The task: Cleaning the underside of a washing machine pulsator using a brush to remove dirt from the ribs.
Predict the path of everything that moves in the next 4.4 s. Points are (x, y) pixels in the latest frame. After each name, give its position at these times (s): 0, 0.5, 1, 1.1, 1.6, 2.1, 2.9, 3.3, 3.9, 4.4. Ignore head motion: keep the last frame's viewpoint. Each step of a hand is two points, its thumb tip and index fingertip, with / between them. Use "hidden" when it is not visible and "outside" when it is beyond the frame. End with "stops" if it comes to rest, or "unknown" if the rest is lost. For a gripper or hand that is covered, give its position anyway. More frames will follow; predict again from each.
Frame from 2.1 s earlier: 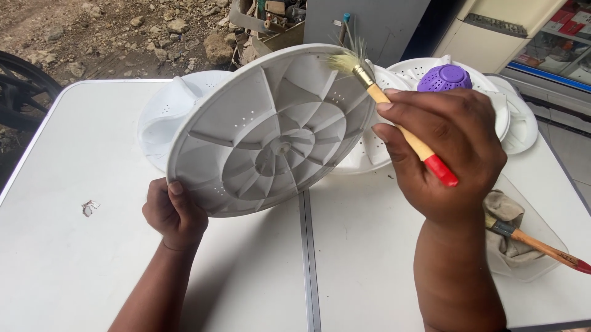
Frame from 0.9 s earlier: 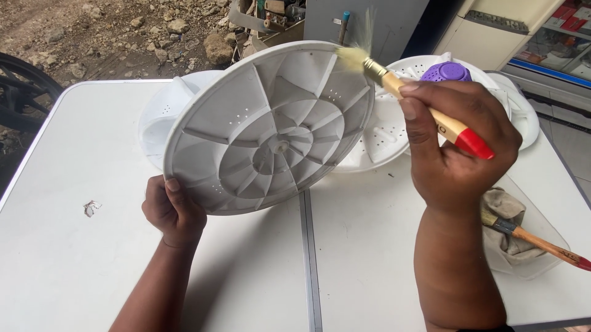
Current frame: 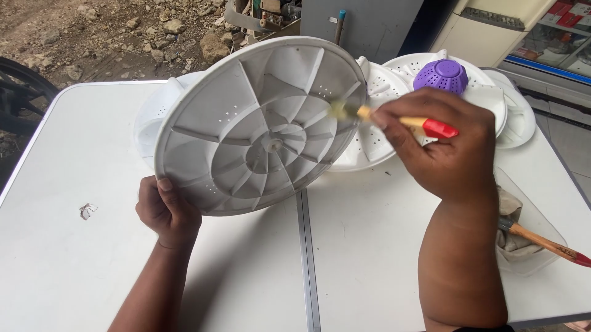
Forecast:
grey-white ribbed washing machine pulsator: (261, 127) (257, 124) (256, 125) (256, 124) (253, 122) (256, 124) (255, 123) (256, 122) (265, 125) (277, 138)
light wooden paintbrush with red tip: (394, 119) (389, 108) (377, 125) (392, 99) (390, 96) (356, 123) (336, 127) (310, 152) (320, 142) (352, 138)
left hand: (161, 184)/(171, 195) (159, 182)/(171, 192) (160, 182)/(171, 192) (159, 183)/(171, 193) (158, 180)/(170, 193) (158, 181)/(169, 193) (160, 180)/(171, 191) (160, 179)/(171, 190) (165, 186)/(176, 192) (171, 203)/(177, 196)
right hand: (376, 115)/(380, 111) (378, 97)/(382, 96) (356, 127)/(359, 120) (377, 95)/(383, 90) (375, 93)/(380, 86) (341, 125)/(345, 117) (323, 122)/(328, 120) (298, 155)/(302, 148) (304, 154)/(308, 139) (331, 140)/(354, 151)

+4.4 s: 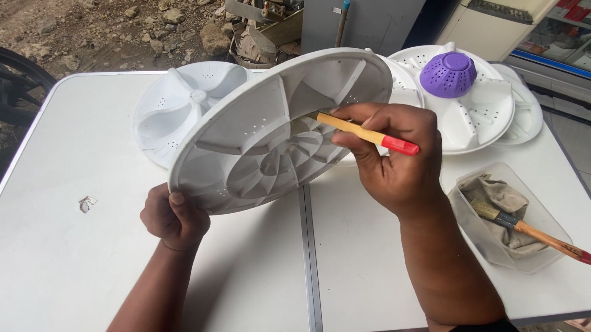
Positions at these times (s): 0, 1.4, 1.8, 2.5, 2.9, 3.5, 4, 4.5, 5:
grey-white ribbed washing machine pulsator: (280, 132) (273, 124) (273, 122) (256, 113) (258, 115) (259, 112) (254, 111) stops
light wooden paintbrush with red tip: (360, 132) (321, 169) (293, 197) (252, 190) (271, 187) (306, 153) (340, 141) (343, 125) (343, 141)
left hand: (171, 197)/(177, 190) (168, 188)/(178, 188) (170, 184)/(180, 186) (161, 175)/(174, 186) (162, 174)/(173, 189) (160, 172)/(173, 183) (159, 168)/(173, 182) stops
right hand: (338, 135)/(362, 146) (307, 189)/(319, 172) (277, 217)/(293, 205) (243, 205)/(243, 196) (270, 205)/(264, 188) (304, 167)/(303, 160) (330, 149)/(333, 132) (335, 136)/(338, 120) (339, 145)/(333, 145)

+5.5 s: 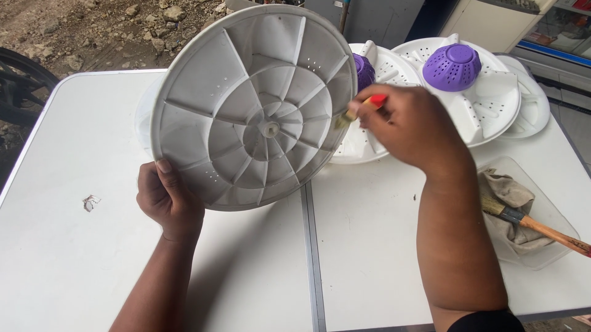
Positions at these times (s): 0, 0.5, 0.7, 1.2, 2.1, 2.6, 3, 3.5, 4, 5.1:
light wooden paintbrush with red tip: (361, 109) (386, 78) (368, 103) (369, 90) (384, 76) (385, 78) (379, 78) (381, 76) (382, 89) (330, 115)
right hand: (355, 110)/(356, 108) (381, 80)/(379, 73) (360, 109)/(357, 102) (362, 97)/(359, 86) (388, 71)/(379, 67) (395, 58)/(385, 69) (388, 60)/(374, 71) (393, 55)/(386, 66) (391, 67)/(383, 80) (323, 126)/(318, 118)

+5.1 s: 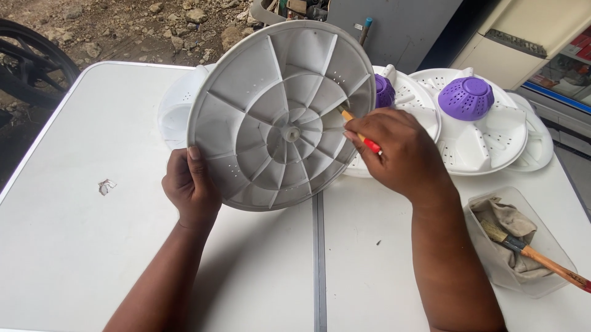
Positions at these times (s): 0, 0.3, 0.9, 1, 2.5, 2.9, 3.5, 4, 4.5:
light wooden paintbrush with red tip: (357, 127) (365, 130) (379, 141) (401, 147) (384, 149) (341, 168) (342, 161) (329, 163) (333, 163)
right hand: (349, 137)/(346, 129) (356, 139)/(352, 129) (380, 151)/(372, 140) (404, 152)/(397, 143) (384, 160)/(383, 144) (341, 181)/(335, 165) (342, 168)/(336, 156) (330, 168)/(327, 162) (334, 170)/(331, 162)

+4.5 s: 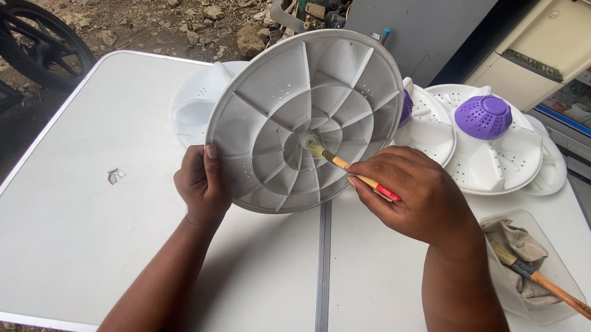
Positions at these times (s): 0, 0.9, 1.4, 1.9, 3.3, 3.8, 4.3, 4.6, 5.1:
light wooden paintbrush with red tip: (353, 172) (352, 166) (353, 171) (352, 168) (383, 168) (392, 150) (332, 180) (362, 155) (347, 163)
right hand: (352, 179)/(351, 171) (350, 172)/(351, 163) (352, 175)/(353, 169) (350, 171)/(352, 168) (383, 179)/(382, 165) (394, 168)/(393, 148) (334, 198)/(325, 178) (365, 168)/(360, 152) (347, 180)/(345, 165)

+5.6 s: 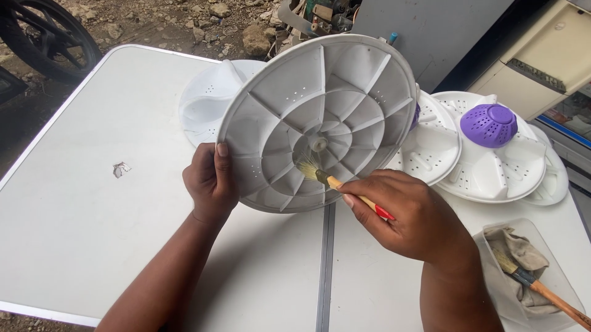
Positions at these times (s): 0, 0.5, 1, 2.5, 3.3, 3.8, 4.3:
light wooden paintbrush with red tip: (347, 191) (348, 172) (352, 176) (349, 183) (336, 174) (344, 184) (331, 177)
right hand: (350, 200)/(342, 189) (347, 178)/(345, 169) (357, 181)/(349, 175) (351, 191)/(349, 183) (333, 178)/(331, 174) (343, 181)/(346, 191) (327, 179)/(326, 177)

